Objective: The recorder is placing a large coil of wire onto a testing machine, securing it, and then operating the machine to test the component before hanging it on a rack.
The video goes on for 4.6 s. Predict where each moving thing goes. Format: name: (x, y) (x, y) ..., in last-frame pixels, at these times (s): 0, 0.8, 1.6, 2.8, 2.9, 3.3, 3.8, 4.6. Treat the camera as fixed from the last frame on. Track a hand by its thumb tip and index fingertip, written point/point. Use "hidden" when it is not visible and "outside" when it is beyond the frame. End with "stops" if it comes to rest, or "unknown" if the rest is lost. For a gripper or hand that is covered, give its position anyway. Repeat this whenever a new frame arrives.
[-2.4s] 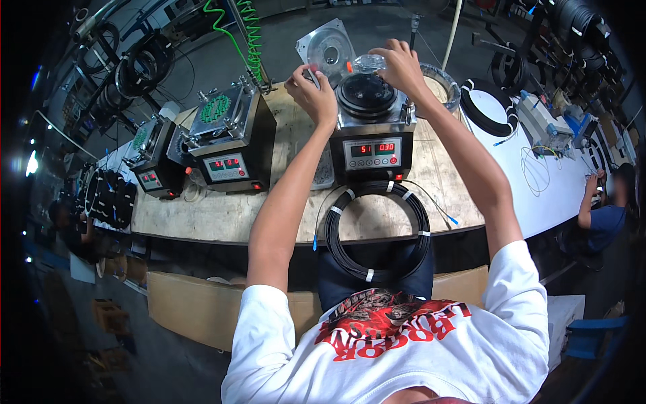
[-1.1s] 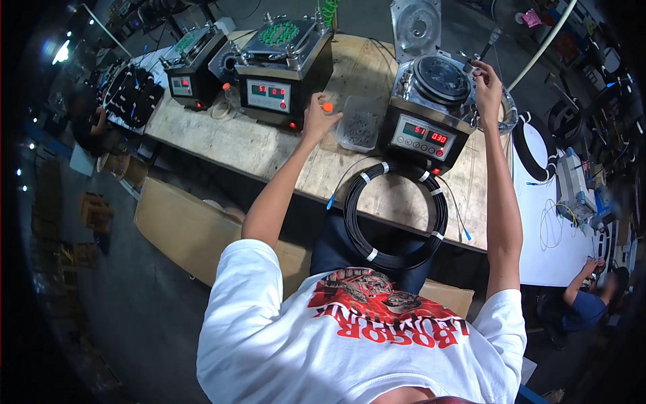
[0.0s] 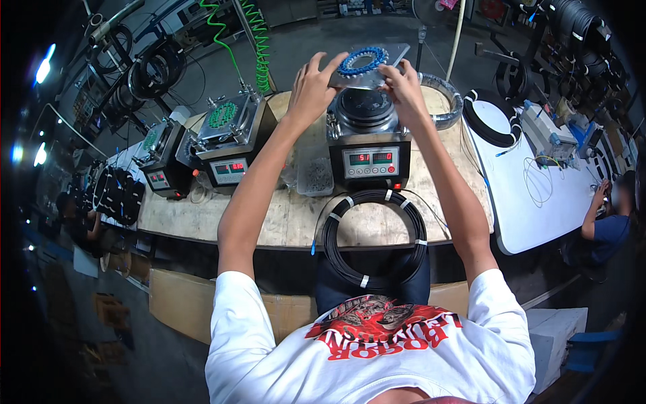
square metal fixture plate with blue ring: (364, 64) (364, 88) (362, 96) stops
left hand: (342, 89)/(342, 56) (338, 97)/(328, 84) (330, 119)/(321, 100) (355, 75)/(347, 66) (347, 75)/(345, 67) (308, 171)/(311, 166) (313, 235)/(312, 224) (312, 230)/(317, 231)
right hand: (379, 62)/(385, 59) (391, 91)/(394, 78) (401, 107)/(399, 97) (380, 77)/(384, 72) (385, 78)/(387, 72) (428, 179)/(424, 172) (439, 227)/(441, 220) (426, 219)/(418, 216)

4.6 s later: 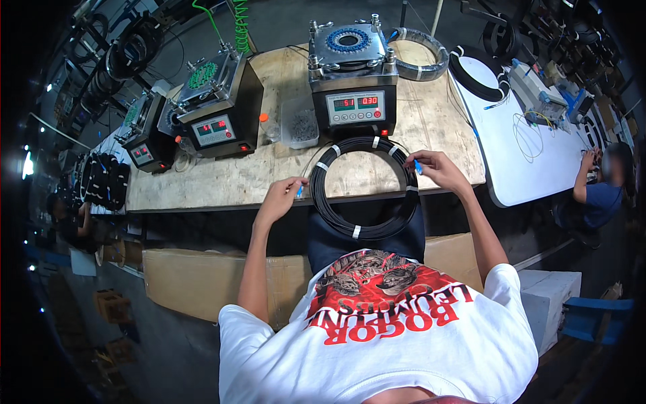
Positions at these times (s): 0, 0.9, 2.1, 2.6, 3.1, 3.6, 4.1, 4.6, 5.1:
left hand: (300, 182)/(306, 183) (365, 149)/(354, 128) (306, 140)/(312, 131) (323, 125)/(324, 123) (360, 135)/(361, 136) (360, 135)/(361, 135) (362, 137)/(362, 137) (364, 143)/(364, 141) (307, 133)/(308, 127)
right hand: (417, 165)/(409, 163) (369, 145)/(366, 147) (381, 136)/(375, 135) (376, 140)/(371, 138) (373, 147)/(369, 146) (371, 147)/(369, 146) (370, 148)/(366, 146) (370, 152)/(367, 150) (380, 145)/(377, 145)

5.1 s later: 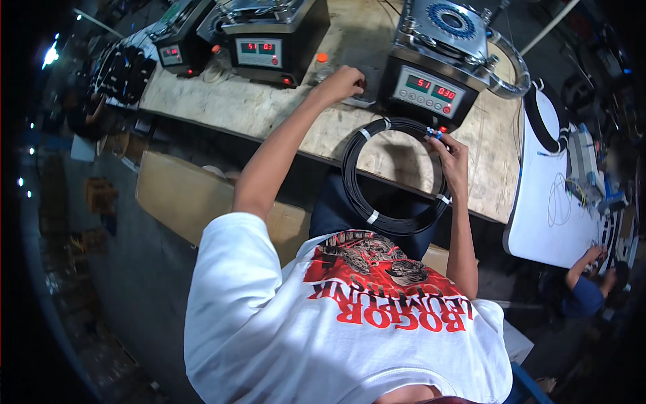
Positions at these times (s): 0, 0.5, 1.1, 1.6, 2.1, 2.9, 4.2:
left hand: (359, 91)/(361, 85) (347, 90)/(353, 88) (361, 82)/(360, 77) (421, 121)/(422, 117) (424, 126)/(426, 122) (421, 127)/(423, 123) (413, 138)/(415, 130)

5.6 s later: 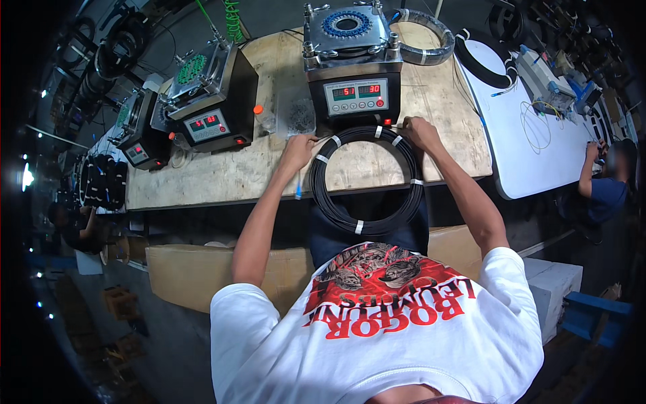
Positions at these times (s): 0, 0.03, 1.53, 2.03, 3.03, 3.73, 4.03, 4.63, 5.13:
black cable coil with blue connectors: (366, 181) (366, 181) (365, 179) (371, 182) (496, 122) outside hidden hidden hidden
left hand: (312, 142)/(316, 138) (312, 142)/(315, 139) (325, 175)/(314, 157) (328, 176)/(318, 160) (441, 89)/(430, 63) outside outside outside unknown
right hand: (402, 132)/(405, 126) (404, 131)/(406, 126) (394, 161)/(404, 144) (405, 172)/(414, 152) (530, 163)/(544, 127) unknown

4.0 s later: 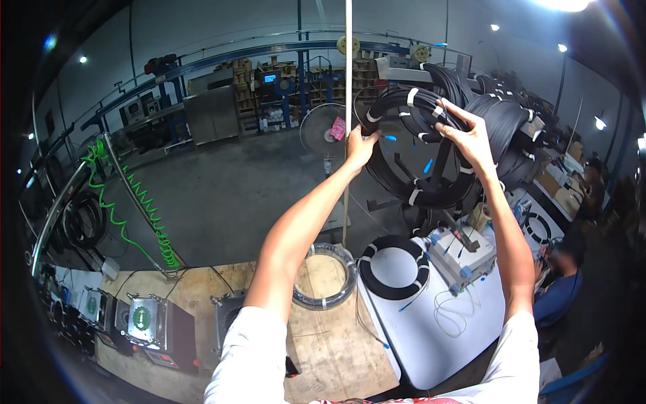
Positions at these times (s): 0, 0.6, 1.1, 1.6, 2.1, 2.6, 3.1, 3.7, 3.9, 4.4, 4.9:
black cable coil with blue connectors: (421, 148) (407, 109) (387, 92) (415, 103) (422, 105) (427, 104) (393, 106) hidden hidden hidden hidden
left hand: (382, 132)/(372, 126) (366, 126)/(352, 106) (380, 104)/(366, 90) (382, 114)/(384, 104) (380, 132)/(386, 123) (402, 136)/(412, 128) (337, 195)/(350, 185) (134, 354)/(142, 337) (114, 369)/(119, 352) unknown
right hand: (441, 127)/(442, 101) (406, 81)/(408, 62) (394, 61)/(398, 46) (417, 78)/(427, 64) (428, 81)/(435, 69) (433, 93)/(443, 77) (396, 142)/(390, 130) (160, 319)/(148, 310) (129, 335)/(117, 328) (105, 347)/(95, 346) (91, 332)/(85, 331)

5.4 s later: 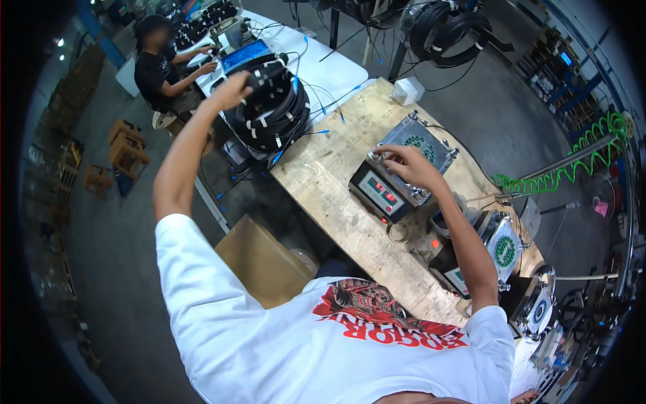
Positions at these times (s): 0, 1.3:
black cable coil with blue connectors: (256, 86) (397, 182)
left hand: (251, 91)/(250, 79) (388, 137)/(387, 134)
right hand: (386, 162)/(376, 152) (434, 191)/(436, 193)

